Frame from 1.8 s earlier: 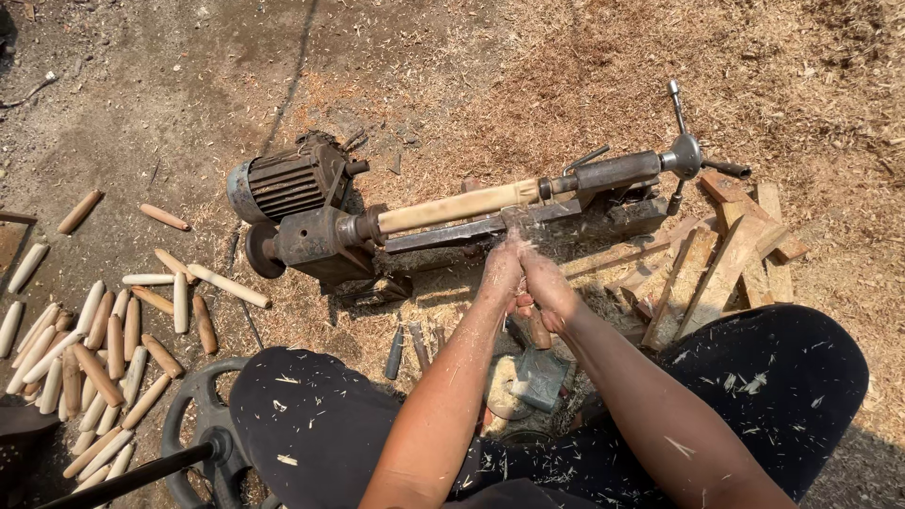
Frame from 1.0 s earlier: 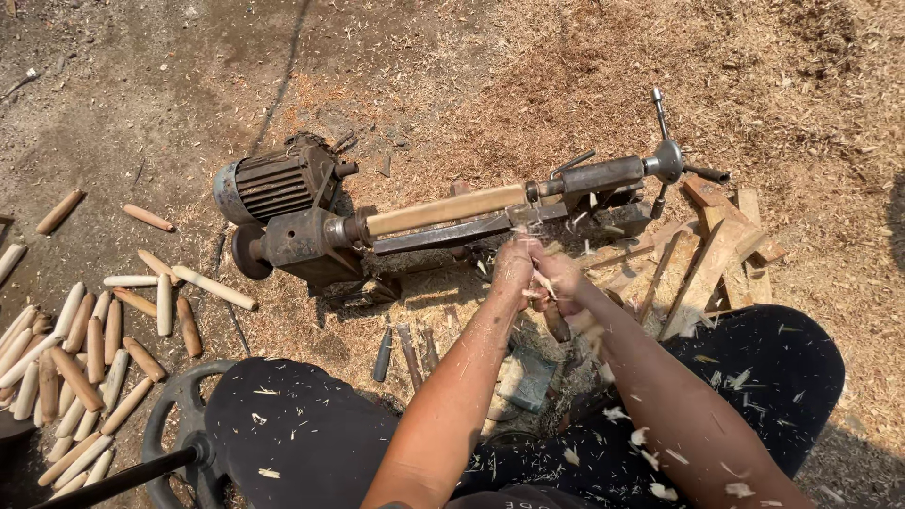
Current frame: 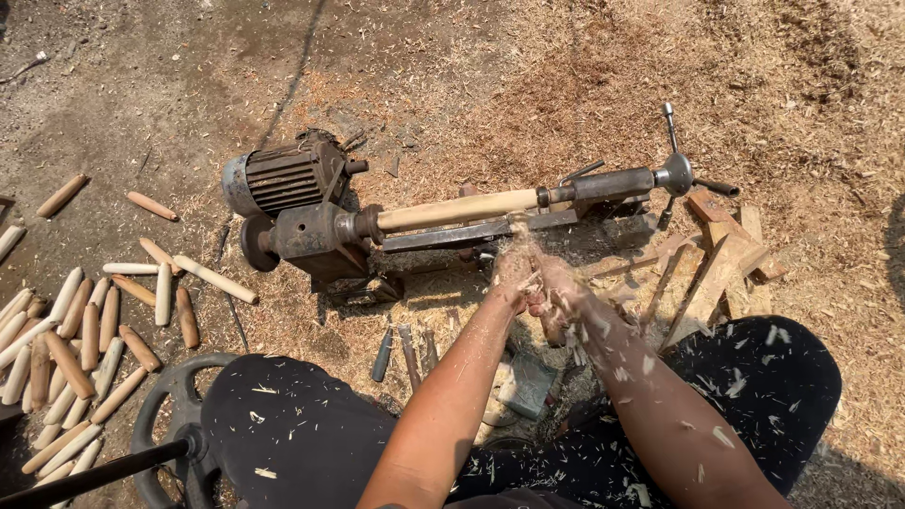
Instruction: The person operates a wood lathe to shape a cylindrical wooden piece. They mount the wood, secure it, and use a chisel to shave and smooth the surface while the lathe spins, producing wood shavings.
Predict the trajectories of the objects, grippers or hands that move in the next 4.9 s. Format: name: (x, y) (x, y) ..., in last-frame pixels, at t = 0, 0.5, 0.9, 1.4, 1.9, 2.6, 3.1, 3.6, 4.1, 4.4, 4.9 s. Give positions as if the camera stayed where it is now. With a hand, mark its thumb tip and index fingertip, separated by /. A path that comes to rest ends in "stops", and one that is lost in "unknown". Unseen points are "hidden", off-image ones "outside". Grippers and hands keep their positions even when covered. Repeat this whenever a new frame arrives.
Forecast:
wooden-handled turning gouge: (537, 283) (511, 284) (496, 283) (469, 289) (444, 296) (417, 305) (430, 302) (439, 298) (455, 295) (468, 294) (489, 294)
left hand: (522, 241)/(536, 251) (508, 245)/(517, 250) (488, 248)/(501, 255) (467, 249)/(480, 263) (435, 249)/(453, 272) (407, 258)/(428, 277) (418, 258)/(437, 277) (433, 260)/(449, 278) (449, 261)/(464, 278) (460, 260)/(475, 277) (484, 254)/(498, 271)
right hand: (531, 246)/(523, 266) (509, 254)/(494, 264) (489, 262)/(484, 276) (466, 264)/(456, 264) (433, 266)/(430, 270) (413, 271)/(406, 281) (426, 273)/(419, 283) (432, 280)/(423, 288) (451, 269)/(435, 276) (468, 271)/(455, 281) (495, 272)/(482, 281)

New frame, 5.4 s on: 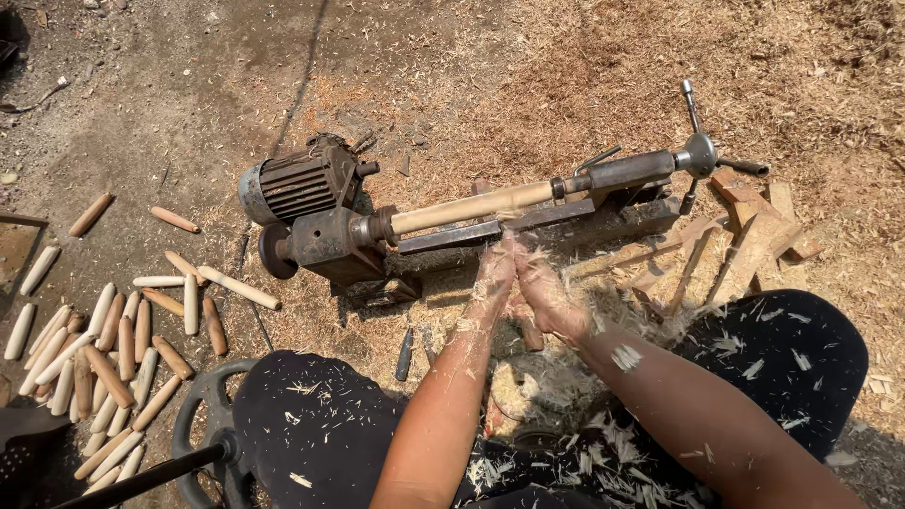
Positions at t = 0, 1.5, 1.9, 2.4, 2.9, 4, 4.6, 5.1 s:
wooden-handled turning gouge: (520, 286) (566, 282) (571, 277) (566, 274) (553, 274) (533, 278) (508, 281) (489, 283)
left hand: (511, 233)/(527, 249) (542, 228)/(555, 243) (545, 228)/(560, 238) (545, 235)/(558, 244) (535, 232)/(547, 236) (519, 226)/(534, 241) (509, 245)/(512, 251) (477, 244)/(482, 245)
right hand: (516, 253)/(503, 267) (562, 241)/(552, 255) (563, 254)/(552, 255) (567, 254)/(557, 264) (548, 254)/(536, 261) (530, 271)/(528, 269) (495, 268)/(489, 276) (489, 269)/(483, 276)

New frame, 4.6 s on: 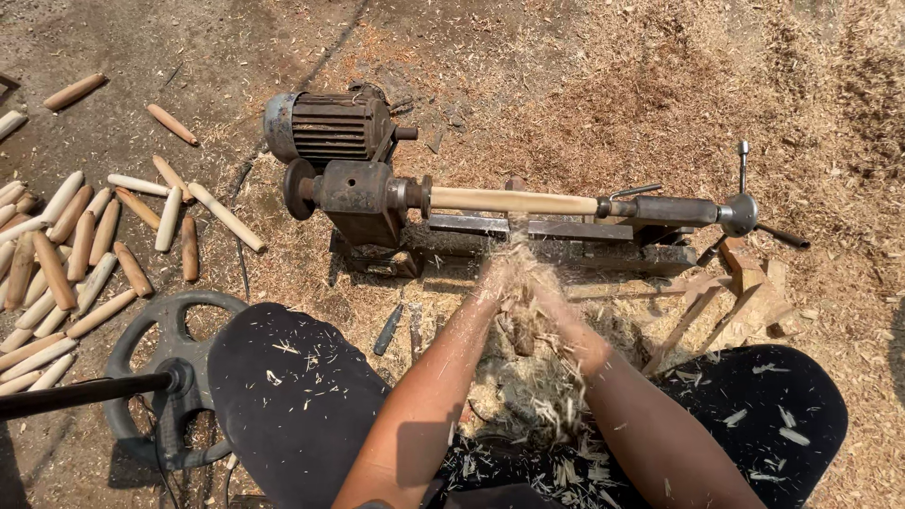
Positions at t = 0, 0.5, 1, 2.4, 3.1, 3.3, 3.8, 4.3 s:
wooden-handled turning gouge: (520, 286) (499, 283) (485, 282) (448, 282) (443, 282) (439, 283) (439, 282) (450, 286)
left hand: (528, 252)/(528, 259) (502, 242)/(505, 245) (489, 246)/(494, 252) (454, 232)/(464, 249) (452, 235)/(460, 251) (451, 235)/(459, 252) (451, 236)/(458, 252) (460, 239)/(467, 255)
right hand: (518, 270)/(505, 276) (502, 269)/(492, 275) (480, 258)/(469, 265) (440, 247)/(425, 260) (438, 246)/(423, 255) (439, 249)/(423, 255) (438, 249)/(421, 251) (450, 250)/(433, 253)

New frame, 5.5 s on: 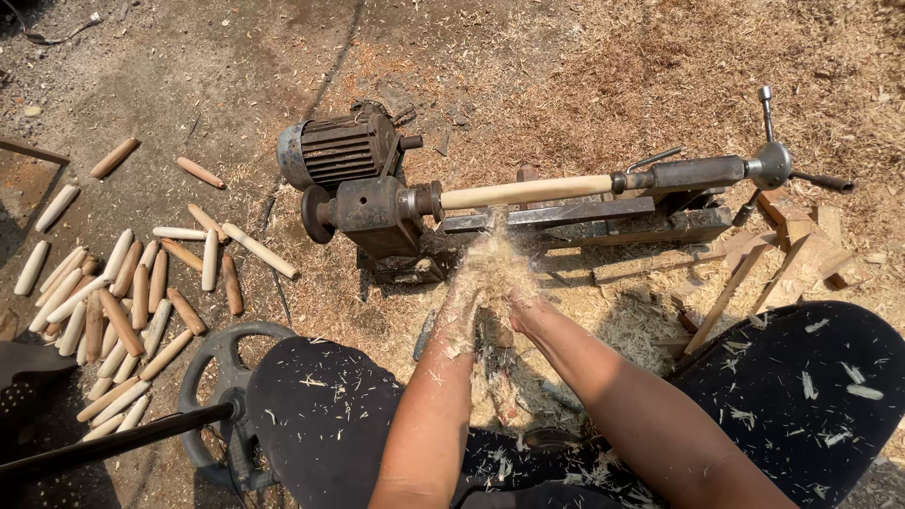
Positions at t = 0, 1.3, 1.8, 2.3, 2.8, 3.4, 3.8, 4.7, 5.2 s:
wooden-handled turning gouge: (501, 280) (549, 279) (552, 284) (559, 286) (579, 282) (583, 274) (580, 270) (563, 268) (552, 267)
left hand: (502, 237)/(510, 253) (545, 233)/(551, 248) (548, 235)/(554, 251) (564, 240)/(567, 245) (572, 226)/(577, 250) (575, 220)/(586, 241) (570, 219)/(582, 232) (555, 221)/(562, 226) (545, 220)/(555, 223)
right hand: (494, 252)/(477, 255) (562, 266)/(550, 261) (566, 267)/(557, 257) (569, 277)/(558, 265) (588, 248)/(566, 248) (591, 262)/(577, 261) (591, 271)/(582, 273) (561, 253)/(552, 252) (544, 257)/(535, 261)

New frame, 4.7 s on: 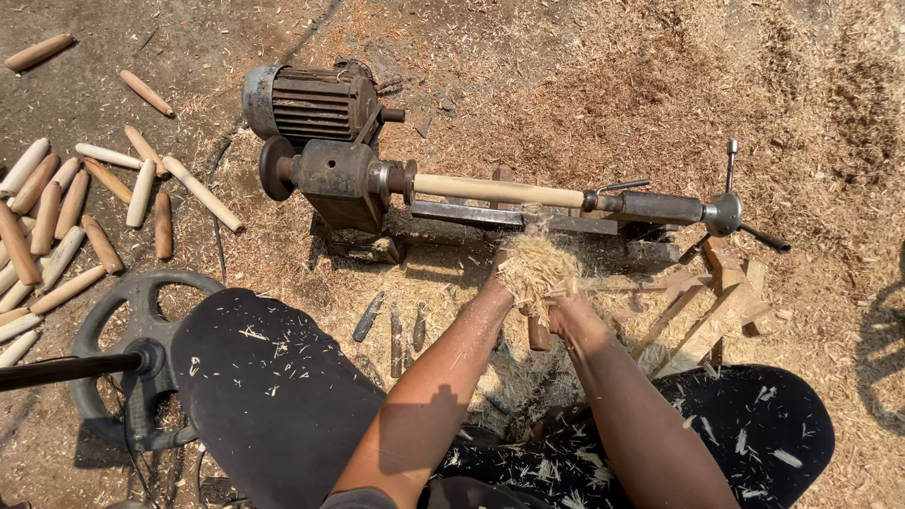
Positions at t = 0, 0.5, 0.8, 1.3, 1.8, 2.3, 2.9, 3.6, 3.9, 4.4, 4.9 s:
wooden-handled turning gouge: (536, 283) (524, 280) (504, 282) (490, 302) (503, 331) (479, 338) (487, 328) (406, 314) stops
thin dark metal chisel: hidden hidden hidden hidden hidden hidden hidden hidden hidden (461, 312) (437, 298)
long chisel with dark red handle: (396, 342) (396, 342) (396, 342) (396, 342) (396, 342) (396, 342) (472, 313) (386, 309) stops
wide brown chisel: hidden hidden hidden hidden hidden (395, 324) (394, 271) stops
left hand: (539, 235)/(545, 241) (530, 232)/(538, 237) (515, 227)/(525, 233) (409, 287)/(404, 288) (445, 334)/(433, 346) (456, 346)/(440, 352) (413, 309)/(394, 313) (380, 303)/(350, 317) (391, 303)/(354, 308) (392, 311)/(375, 308) (402, 342)/(392, 347)
right hand: (540, 268)/(530, 265) (520, 268)/(510, 270) (497, 257)/(485, 259) (489, 306)/(494, 304) (488, 335)/(502, 333) (469, 341)/(476, 331) (475, 323)/(484, 317) (435, 320)/(437, 317) (426, 328)/(426, 326) (448, 290)/(444, 298) (443, 304)/(439, 296)

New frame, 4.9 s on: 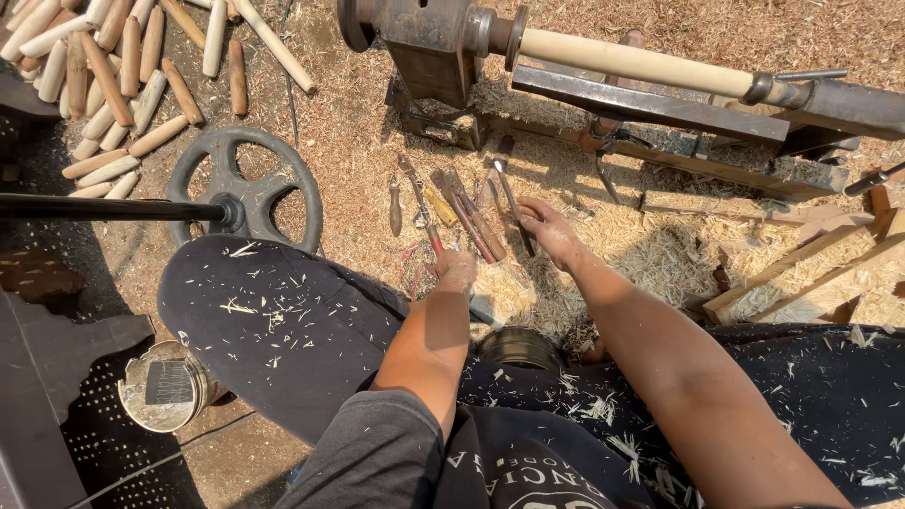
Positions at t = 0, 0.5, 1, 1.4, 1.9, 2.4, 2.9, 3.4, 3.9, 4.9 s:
wooden-handled turning gouge: (478, 219) (476, 223) (497, 194) (495, 195) (495, 209) stops
red-handled flat chisel: hidden hidden hidden (454, 243) (565, 191) (751, 220) (733, 196) (718, 191) (715, 194) (722, 194)
thin dark metal chisel: (513, 206) (491, 186) stops
long chisel with dark red handle: (464, 216) (457, 219) (480, 201) (478, 202) (475, 214) stops
left hand: (467, 251)/(455, 255) (480, 252)/(470, 260) (492, 234)/(490, 239) (433, 221)/(425, 228) (572, 210)/(562, 202) (723, 162)/(709, 177) (744, 136)/(741, 172) (730, 133)/(716, 167) (733, 136)/(724, 169) (724, 137)/(721, 167)
right hand: (523, 215)/(518, 204) (495, 258)/(496, 254) (528, 214)/(529, 220) (531, 209)/(535, 218) (573, 197)/(569, 212) (767, 182)/(740, 201) (756, 155)/(746, 174) (742, 154)/(731, 173) (722, 169)/(707, 177) (748, 156)/(734, 173)

